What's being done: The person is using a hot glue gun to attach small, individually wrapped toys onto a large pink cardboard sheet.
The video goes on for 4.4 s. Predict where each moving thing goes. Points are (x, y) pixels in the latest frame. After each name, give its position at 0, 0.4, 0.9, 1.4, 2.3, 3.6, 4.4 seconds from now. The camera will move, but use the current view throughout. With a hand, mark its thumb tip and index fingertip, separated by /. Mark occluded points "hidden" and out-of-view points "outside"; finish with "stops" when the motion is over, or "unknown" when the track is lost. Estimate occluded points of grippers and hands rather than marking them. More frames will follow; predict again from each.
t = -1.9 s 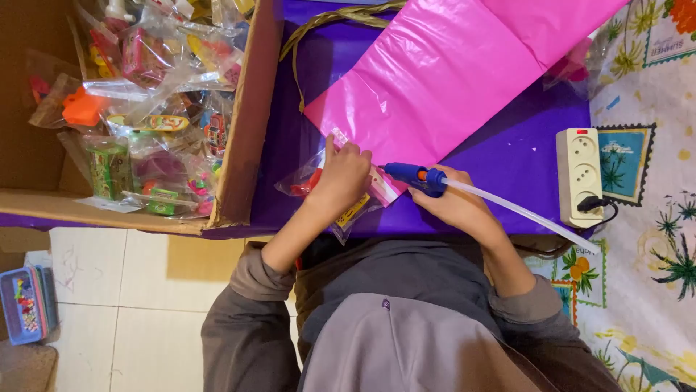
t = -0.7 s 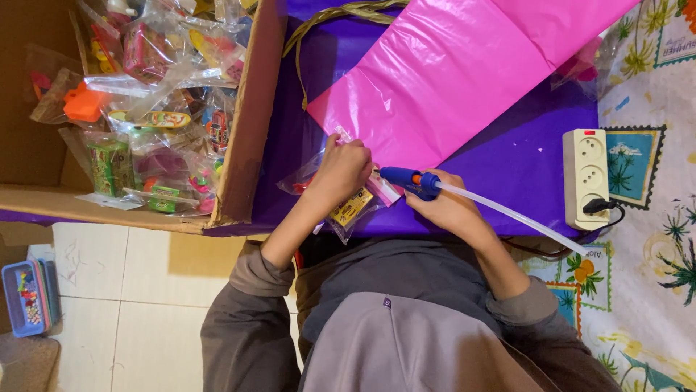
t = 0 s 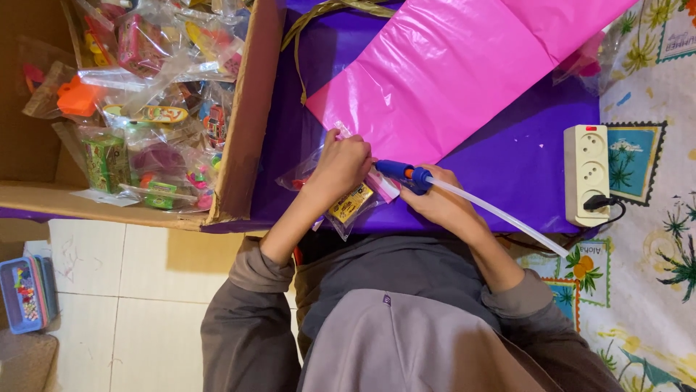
blue hot glue gun: (406, 174) (406, 174) (406, 175) (407, 176) (425, 175) (414, 177) (411, 175)
right hand: (398, 189)/(411, 186) (399, 190)/(414, 193) (400, 189)/(415, 195) (400, 191)/(419, 197) (416, 188)/(433, 193) (406, 190)/(419, 189) (401, 186)/(419, 194)

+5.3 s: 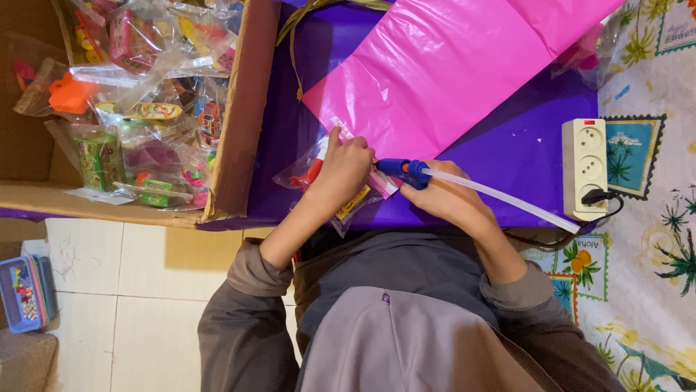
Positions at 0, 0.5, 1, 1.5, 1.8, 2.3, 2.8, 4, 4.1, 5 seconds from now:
blue hot glue gun: (406, 171) (414, 169) (434, 163) (443, 163) (452, 155) (460, 150) (453, 155) (423, 177) (423, 177) (408, 178)
left hand: (366, 165)/(367, 158) (371, 172)/(366, 163) (372, 172)/(369, 162) (373, 178)/(370, 166) (368, 175)/(367, 163) (372, 174)/(370, 159) (374, 177)/(371, 163) (363, 172)/(361, 159) (363, 170)/(362, 160) (365, 165)/(366, 160)
right hand: (400, 186)/(418, 193) (404, 185)/(427, 189) (423, 177)/(437, 179) (432, 175)/(424, 185) (445, 186)/(429, 160) (458, 198)/(437, 156) (449, 197)/(430, 161) (410, 193)/(426, 211) (413, 194)/(426, 206) (409, 197)/(413, 190)

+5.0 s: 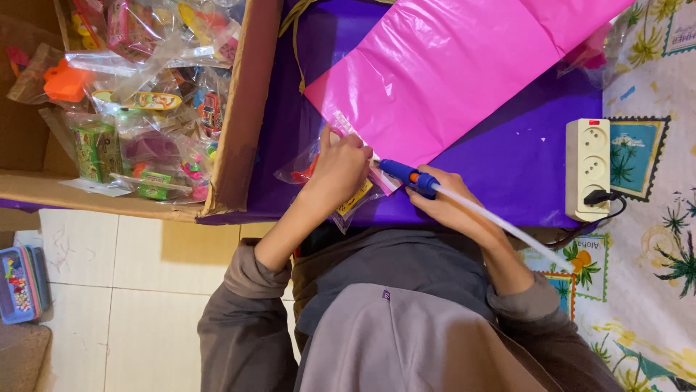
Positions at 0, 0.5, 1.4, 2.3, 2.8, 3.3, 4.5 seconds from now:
blue hot glue gun: (410, 177) (433, 169) (430, 160) (423, 178) stops
left hand: (366, 162)/(367, 157) (377, 168)/(368, 159) (370, 167)/(366, 149) (356, 150)/(345, 134) (353, 142)/(342, 130) (345, 133)/(336, 119) (33, 190)/(29, 172)
right hand: (410, 197)/(414, 190) (432, 188)/(437, 168) (476, 167)/(447, 145) (373, 168)/(363, 154) (378, 172)/(370, 158) (379, 172)/(372, 162) (165, 144)/(165, 140)

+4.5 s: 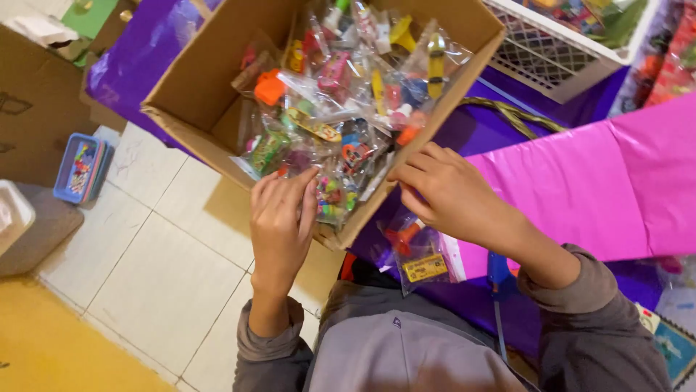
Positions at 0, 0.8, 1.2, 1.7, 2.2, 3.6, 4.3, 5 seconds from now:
blue hot glue gun: (499, 272) (499, 272) (499, 272) (499, 272) (499, 272) (499, 272) (488, 284) (488, 279)
bagged green box toy: (266, 151) (266, 151) (280, 163) (305, 163) (385, 155) (441, 226) (432, 226) (418, 211)
left hand: (312, 180)/(318, 167) (278, 207)/(290, 220) (275, 210)/(286, 222) (276, 210)/(284, 224) (344, 218)/(338, 191) (455, 232)/(451, 211) (439, 226)/(441, 211) (434, 205)/(429, 195)
right hand: (401, 189)/(399, 185) (290, 162)/(264, 147) (300, 176)/(284, 143) (319, 176)/(315, 150) (395, 190)/(391, 134) (472, 229)/(466, 227) (514, 263)/(507, 246) (522, 302)/(526, 269)

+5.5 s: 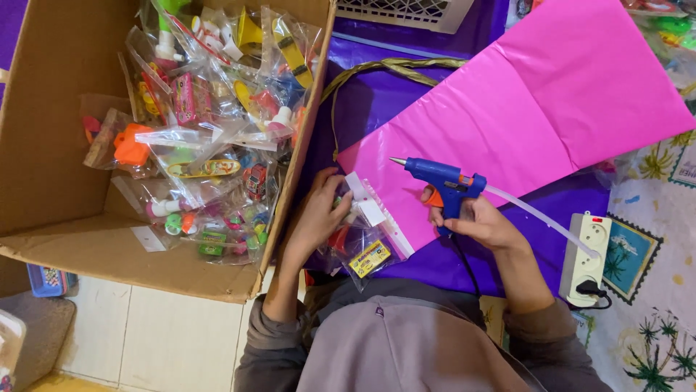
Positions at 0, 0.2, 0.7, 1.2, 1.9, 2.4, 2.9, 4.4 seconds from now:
blue hot glue gun: (446, 184) (444, 179) (428, 174) (395, 173) (382, 171) (379, 171) (375, 173) (378, 181)
bagged green box toy: (346, 205) (351, 192) (353, 187) (350, 199) (349, 203) (350, 203) (350, 204) (357, 213)
left hand: (351, 196)/(346, 181) (357, 187)/(352, 174) (357, 179)/(348, 166) (350, 196)/(342, 173) (348, 198)/(345, 177) (347, 198)/(344, 178) (346, 199)/(343, 177) (359, 210)/(348, 187)
right hand: (440, 225)/(429, 197) (436, 222)/(426, 194) (416, 194)/(411, 188) (386, 188)/(393, 173) (378, 183)/(384, 176) (377, 184)/(381, 177) (375, 185)/(381, 178) (377, 195)/(386, 188)

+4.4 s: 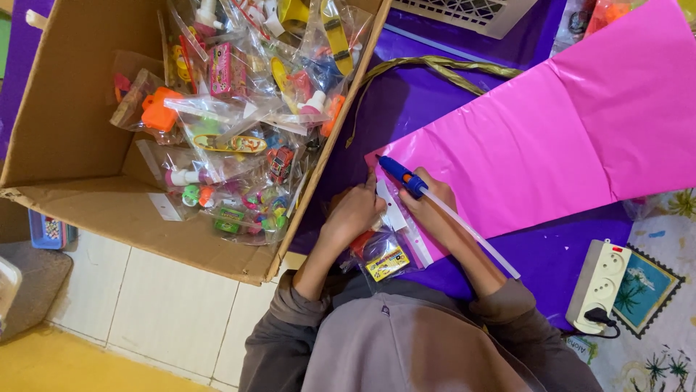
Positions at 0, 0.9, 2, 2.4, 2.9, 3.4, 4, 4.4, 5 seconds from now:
blue hot glue gun: (403, 177) (403, 179) (409, 178) (422, 180) (424, 181) (425, 175) stops
bagged green box toy: (377, 207) (375, 205) (372, 200) (372, 183) (372, 179) stops
left hand: (380, 204)/(370, 179) (378, 199)/(371, 177) (370, 192)/(366, 172) (370, 175)/(363, 160) (373, 169)/(366, 154) (374, 170)/(368, 154) (371, 168)/(363, 156) (376, 165)/(368, 152) (379, 167)/(376, 153)
right hand: (401, 192)/(412, 186) (401, 193)/(412, 187) (404, 191)/(417, 187) (413, 196)/(423, 183) (416, 194)/(423, 190) (413, 189)/(413, 185) stops

